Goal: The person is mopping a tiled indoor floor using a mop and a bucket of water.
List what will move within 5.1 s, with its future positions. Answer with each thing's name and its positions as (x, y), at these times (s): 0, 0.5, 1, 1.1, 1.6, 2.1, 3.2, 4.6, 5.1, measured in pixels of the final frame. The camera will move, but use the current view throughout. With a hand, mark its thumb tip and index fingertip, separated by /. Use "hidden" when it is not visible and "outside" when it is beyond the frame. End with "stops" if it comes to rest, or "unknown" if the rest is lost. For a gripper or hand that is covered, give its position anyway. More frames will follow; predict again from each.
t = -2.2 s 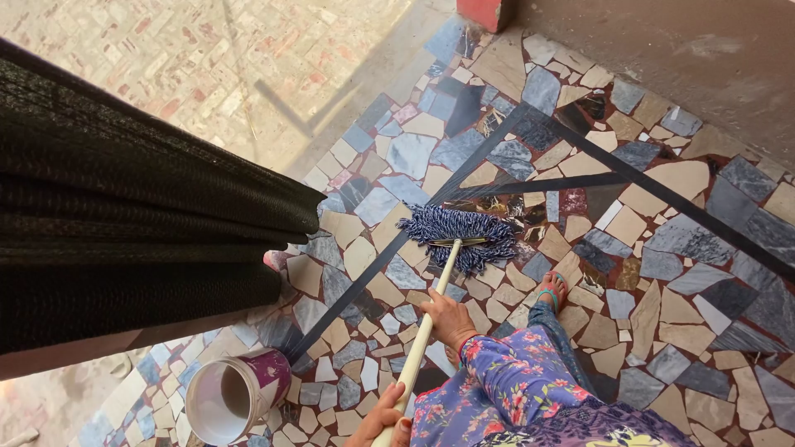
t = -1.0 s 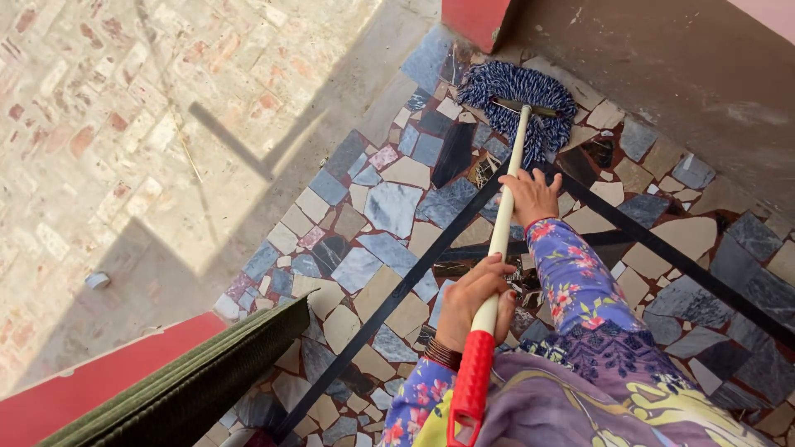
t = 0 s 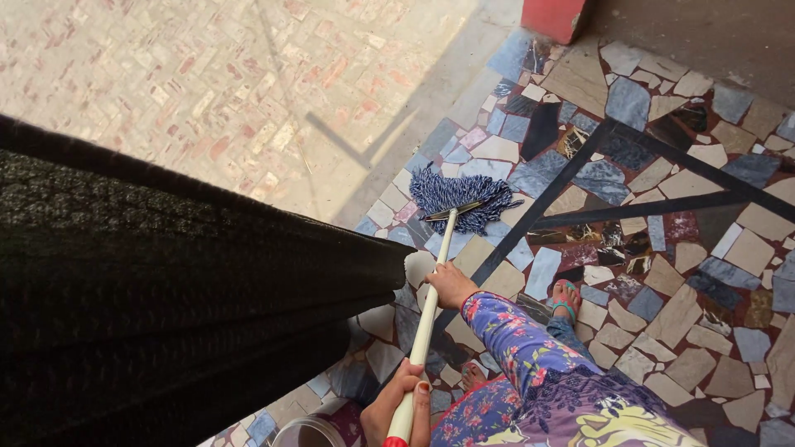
blue string mop with cream handle and red grip: (440, 262) (423, 344) (457, 307) (471, 292) (614, 203) (662, 232) outside (724, 196) (598, 390)
left hand: (420, 386)/(422, 388) outside outside/(416, 446) (437, 427)/(428, 425) (599, 311)/(585, 298) (734, 398)/(703, 389) outside (714, 310)/(708, 315) outside
right hand: (431, 297)/(427, 283) (419, 394)/(420, 385) (438, 329)/(436, 319) (447, 312)/(447, 303) (567, 234)/(571, 220) (594, 257)/(600, 240) (700, 266)/(709, 254) (622, 233)/(625, 220) (524, 388)/(533, 382)

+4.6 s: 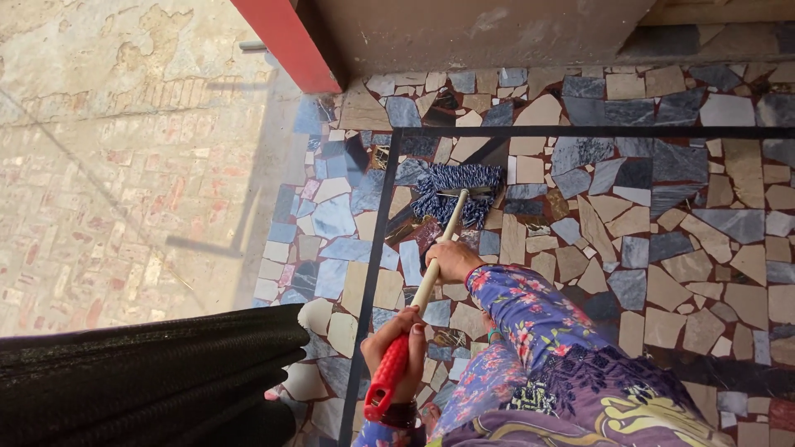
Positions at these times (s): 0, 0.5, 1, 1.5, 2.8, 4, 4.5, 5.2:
blue string mop with cream handle and red grip: (445, 237) (439, 408) outside outside (583, 270) (493, 404) (504, 361) (616, 325)
left hand: (415, 322)/(417, 326) outside outside outside (552, 415)/(532, 401) outside unknown
right hand: (433, 277)/(431, 267) (412, 435)/(417, 426) outside outside (530, 284)/(533, 270) (444, 400)/(448, 399) (463, 368)/(468, 371) (562, 314)/(555, 314)

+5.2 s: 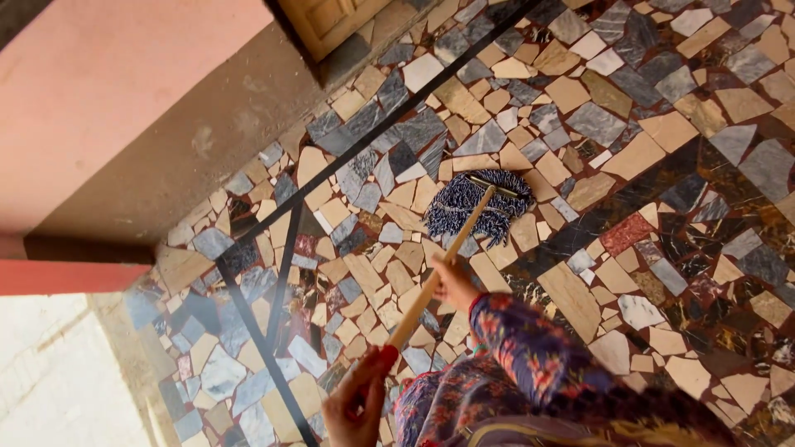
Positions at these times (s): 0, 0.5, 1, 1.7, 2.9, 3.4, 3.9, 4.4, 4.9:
blue string mop with cream handle and red grip: (452, 251) (448, 211) (477, 170) (446, 149) outside (432, 60) (429, 38) outside (677, 20)
left hand: (380, 382)/(377, 363) (372, 293)/(384, 278) (461, 249)/(464, 244) (382, 226)/(387, 221) outside (347, 136)/(351, 133) (343, 104)/(360, 85) (434, 23)/(457, 14) (643, 54)/(645, 43)
right hand: (431, 266)/(436, 267) (422, 231)/(452, 217) (468, 202)/(478, 194) (416, 176)/(430, 171) (454, 32)/(450, 17) (408, 74)/(411, 72) (408, 86)/(406, 75) (467, 33)/(469, 26) (610, 50)/(614, 44)

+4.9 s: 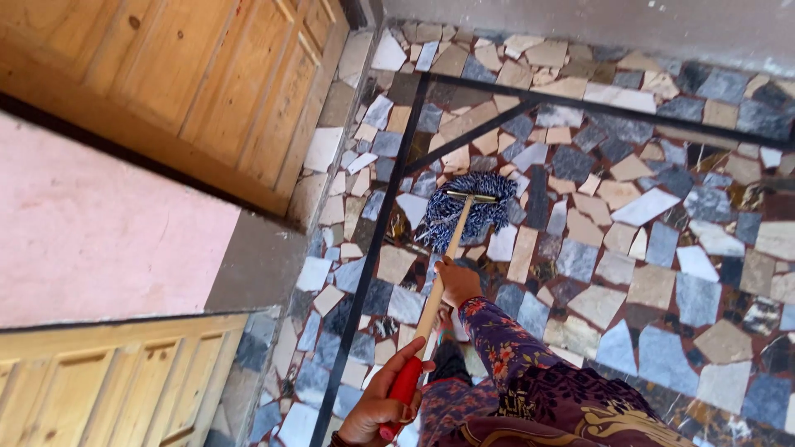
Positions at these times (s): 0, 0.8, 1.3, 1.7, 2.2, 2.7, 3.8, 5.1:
blue string mop with cream handle and red grip: (451, 252) (491, 95) (488, 82) (485, 76) (473, 97) (480, 104) (450, 165) (558, 193)
left hand: (401, 411)/(419, 341) (495, 154)/(490, 134) (484, 131)/(484, 122) (482, 120)/(480, 114) (478, 96)/(465, 91) (485, 102)/(480, 120) (459, 179)/(465, 187) (605, 178)/(609, 193)
right hand: (437, 276)/(437, 268) (476, 145)/(473, 136) (471, 133)/(472, 127) (469, 131)/(467, 122) (470, 100)/(471, 92) (458, 143)/(460, 133) (468, 210)/(467, 208) (564, 221)/(560, 221)

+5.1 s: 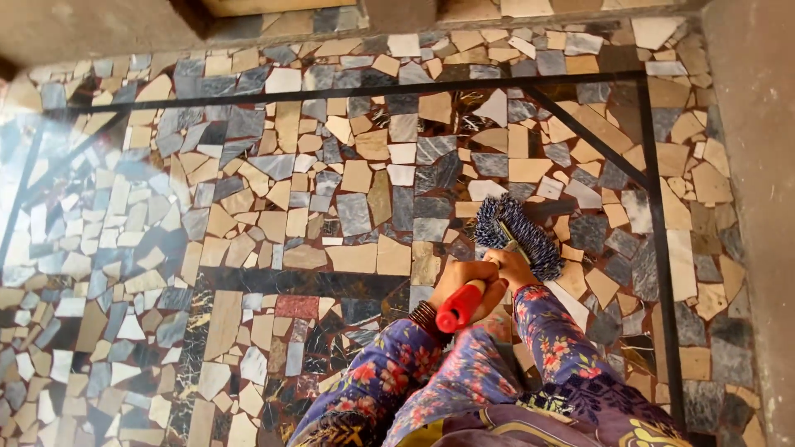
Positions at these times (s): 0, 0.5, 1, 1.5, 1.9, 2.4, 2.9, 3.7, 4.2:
blue string mop with cream handle and red grip: (499, 258) (461, 216) (386, 169) (302, 183) (240, 176) (179, 161) (111, 173) (38, 258) outside
left hand: (500, 283)/(491, 288) (429, 217)/(422, 225) (347, 162)/(339, 172) (242, 186)/(235, 193) (161, 171)/(158, 182) (92, 161)/(94, 170) (22, 177)/(19, 188) outside outside
right hand: (486, 269)/(485, 266) (450, 227)/(453, 225) (389, 195)/(394, 193) (325, 206)/(330, 204) (265, 198)/(271, 196) (216, 189)/(219, 185) (155, 208)/(156, 201) (85, 300)/(82, 297) (43, 318)/(56, 304)

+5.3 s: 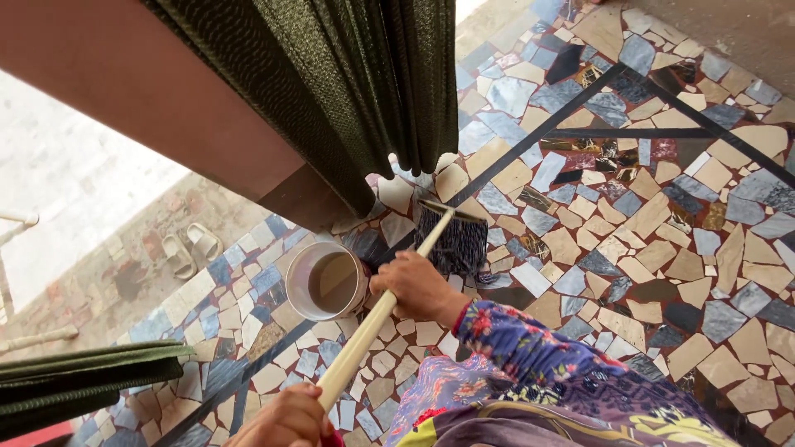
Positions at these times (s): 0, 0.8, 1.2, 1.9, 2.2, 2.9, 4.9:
blue string mop with cream handle and red grip: (424, 250) (452, 234) (457, 226) (468, 196) (453, 235) (394, 357) (408, 422)
left hand: (330, 435)/(314, 443) (414, 290)/(430, 285) (458, 289)/(459, 288) (465, 263)/(469, 265) (441, 312)/(449, 317) outside unknown
right hand: (389, 301)/(383, 295) (442, 243)/(440, 245) (445, 248)/(452, 244) (465, 227)/(472, 226) (446, 264)/(457, 264) (376, 385)/(386, 375) outside

